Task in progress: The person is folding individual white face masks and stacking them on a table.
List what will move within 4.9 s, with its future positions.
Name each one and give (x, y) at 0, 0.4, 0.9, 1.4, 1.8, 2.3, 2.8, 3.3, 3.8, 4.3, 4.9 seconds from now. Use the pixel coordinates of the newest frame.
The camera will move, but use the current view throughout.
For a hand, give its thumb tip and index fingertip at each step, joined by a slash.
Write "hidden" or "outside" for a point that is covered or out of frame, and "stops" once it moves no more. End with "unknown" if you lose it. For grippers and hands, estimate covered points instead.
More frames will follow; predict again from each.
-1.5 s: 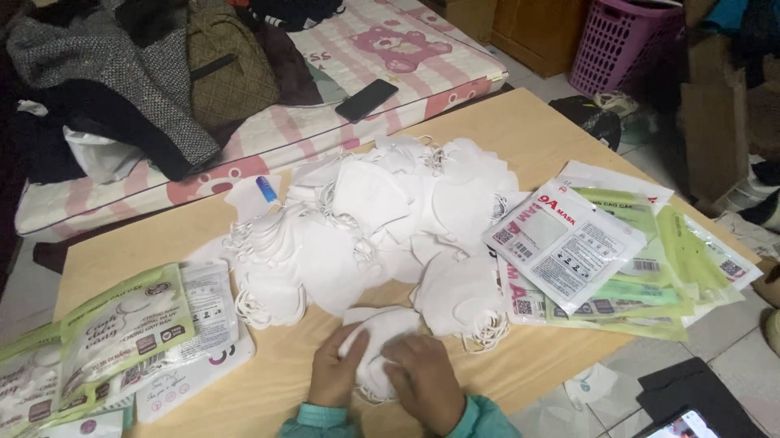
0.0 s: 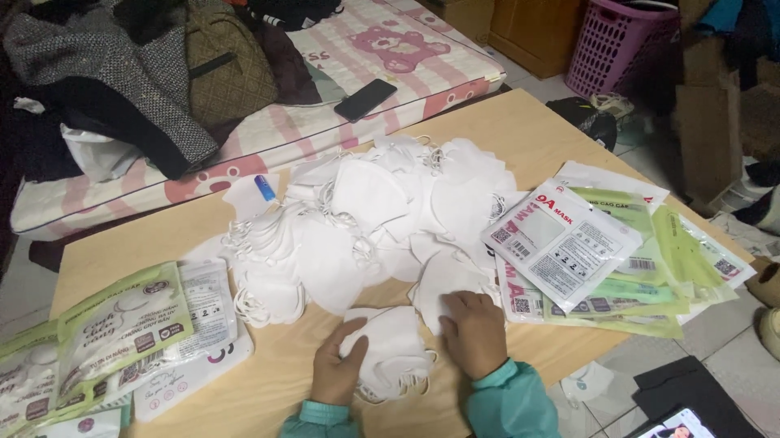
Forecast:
stack of white face masks: (390, 353) (389, 354) (371, 356) (375, 345) (372, 344) (363, 334) (384, 343) (384, 349) (376, 347) (382, 347) (373, 337)
white face mask: (448, 287) (449, 289) (379, 325) (378, 337) hidden hidden hidden hidden hidden hidden hidden
white face mask: hidden hidden (455, 295) (451, 281) (456, 284) (383, 314) (387, 335) hidden hidden hidden hidden
white face mask: hidden hidden hidden hidden hidden (460, 283) (450, 284) (432, 296) (377, 337) (382, 337) hidden
white face mask: hidden hidden hidden hidden hidden hidden hidden hidden (457, 287) (452, 286) (385, 321)
left hand: (363, 344)/(363, 324) (362, 344)/(368, 335) (344, 333)/(360, 333) (349, 341)/(341, 335) (352, 332)/(354, 337) (349, 334)/(348, 327) (354, 337)/(355, 329) (360, 343)/(357, 319) (354, 340)/(352, 325) (355, 341)/(351, 327) (358, 343)/(357, 329)
right hand: (445, 321)/(443, 298) (449, 311)/(445, 301) (385, 350)/(381, 339) (437, 333)/(433, 307) (423, 315)/(421, 303) (382, 345)/(382, 331) (448, 313)/(447, 299) (434, 316)/(434, 307) (413, 322)/(412, 311) (446, 310)/(443, 301) (376, 350)/(372, 339)

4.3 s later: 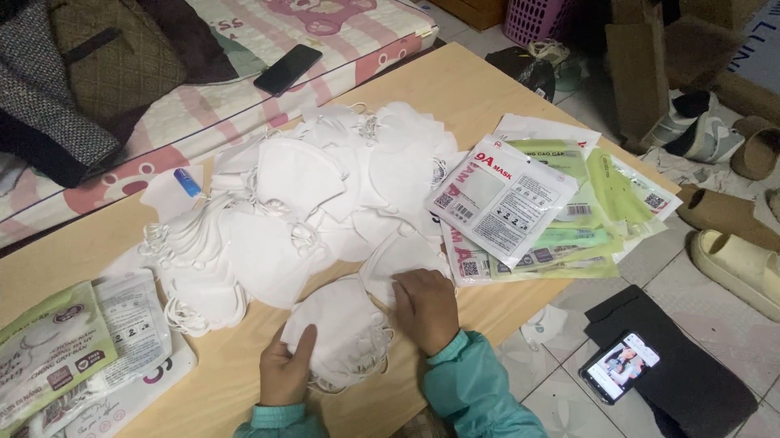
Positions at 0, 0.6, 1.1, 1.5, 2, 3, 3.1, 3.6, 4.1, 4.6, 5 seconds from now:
white face mask: (400, 263) (336, 310) (340, 320) (337, 321) hidden hidden hidden hidden hidden hidden hidden
white face mask: hidden (407, 266) (404, 258) (404, 258) (389, 274) (339, 326) (338, 327) hidden hidden hidden hidden
white face mask: hidden hidden hidden hidden hidden (395, 266) (393, 266) (331, 317) (340, 323) stops
left hand: (310, 333)/(306, 319) (314, 335)/(312, 320) (305, 332)/(301, 320) (301, 330)/(302, 321) (306, 330)/(307, 321) (308, 336)/(307, 321) (308, 336)/(306, 321) (294, 337)/(306, 329) (306, 335)/(303, 324) stops
right hand: (398, 288)/(395, 279) (326, 343)/(321, 332) (386, 300)/(385, 277) (391, 288)/(388, 279) (377, 307)/(377, 298) (395, 295)/(390, 285) (398, 291)/(393, 281) (322, 345)/(317, 333) (383, 302)/(385, 275) (392, 289)/(389, 282) (387, 299)/(387, 289)

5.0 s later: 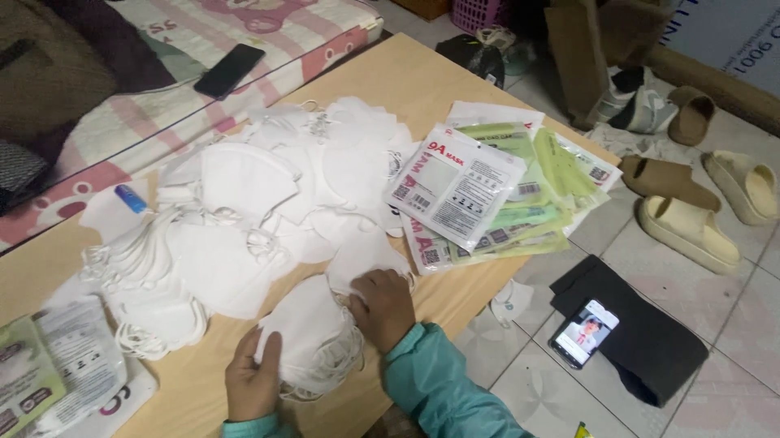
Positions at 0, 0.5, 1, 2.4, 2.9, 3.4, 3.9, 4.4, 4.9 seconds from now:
stack of white face masks: (312, 338) (311, 342) (303, 334) (295, 341) (308, 341) (300, 345) (308, 344) (313, 330) (293, 336)
white face mask: (363, 260) (360, 267) (305, 319) hidden hidden hidden hidden hidden hidden
white face mask: hidden hidden hidden (360, 275) (356, 267) (304, 316) (306, 328) (306, 318) hidden
white face mask: hidden hidden hidden hidden hidden (361, 269) (354, 269) (360, 260) (301, 297)
left hand: (275, 342)/(268, 331) (278, 344)/(282, 329) (284, 343)/(281, 336) (279, 344)/(277, 327) (279, 343)/(275, 325) (274, 340)/(278, 325) (279, 345)/(275, 328) (272, 341)/(267, 329) (257, 349)/(267, 335)
right hand: (354, 298)/(352, 288) (363, 293)/(362, 281) (292, 369)/(292, 361) (298, 352)/(295, 343) (363, 305)/(356, 291) (324, 330)/(319, 317) (352, 305)/(352, 283) (351, 294)/(354, 290) (301, 332)/(297, 324)

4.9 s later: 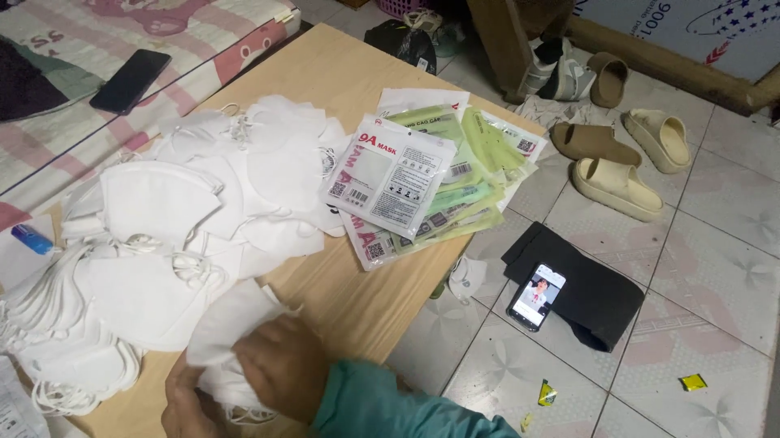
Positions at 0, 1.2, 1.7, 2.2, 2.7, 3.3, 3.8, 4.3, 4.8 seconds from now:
stack of white face masks: (234, 365) (300, 286) stops
white face mask: (234, 324) (200, 354) (204, 353) (208, 356) (213, 368) hidden hidden hidden hidden
white face mask: hidden (279, 264) (273, 267) (271, 269) (225, 329) (241, 342) (253, 350) (254, 350) hidden
left hand: (203, 382)/(214, 365) (151, 391)/(168, 385) (183, 384)/(142, 374) (183, 390)/(160, 372) (198, 378)/(200, 372) (231, 366)/(224, 357) (225, 374)/(214, 354) stops
right hand: (244, 359)/(239, 350) (270, 334)/(274, 300) (270, 320)/(269, 317) (262, 318)/(256, 306) (232, 356)/(222, 347) (232, 405)/(221, 400) (295, 315)/(291, 285) (287, 315)/(286, 305) (238, 390)/(233, 384)

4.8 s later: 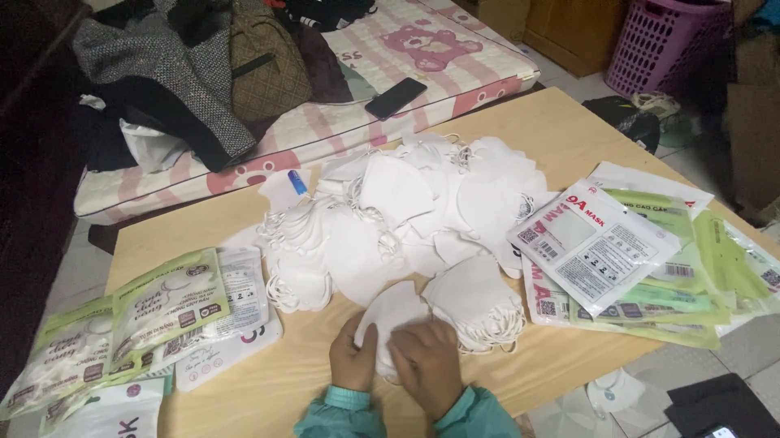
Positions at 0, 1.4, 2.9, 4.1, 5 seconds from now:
small stack of white face masks: (392, 324) (395, 327) (399, 324) (405, 335) (399, 329)
left hand: (372, 332)/(369, 315) (354, 321)/(371, 310) (379, 331)/(377, 318) (378, 336)/(380, 322) (374, 329)/(372, 322)
right hand: (392, 349)/(390, 342) (386, 349)/(382, 337) (386, 358)/(381, 346) (463, 318)/(460, 309) (385, 359)/(381, 351)

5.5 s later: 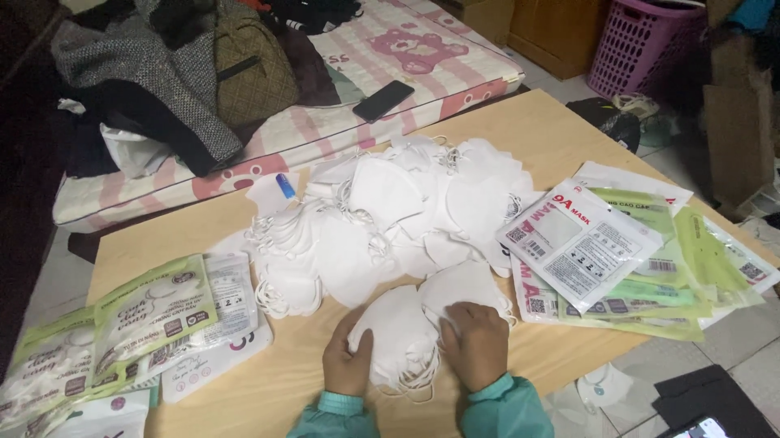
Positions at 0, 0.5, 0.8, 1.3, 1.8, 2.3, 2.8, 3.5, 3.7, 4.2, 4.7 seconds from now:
right hand: (445, 326)/(447, 310) (435, 326)/(433, 324) (379, 356)/(377, 350) (448, 318)/(448, 307) (398, 344)/(393, 329) (444, 324)/(442, 301) (448, 312)/(446, 297) (422, 326)/(421, 311) (447, 330)/(445, 308) (417, 328)/(413, 320) (413, 337)/(414, 318)

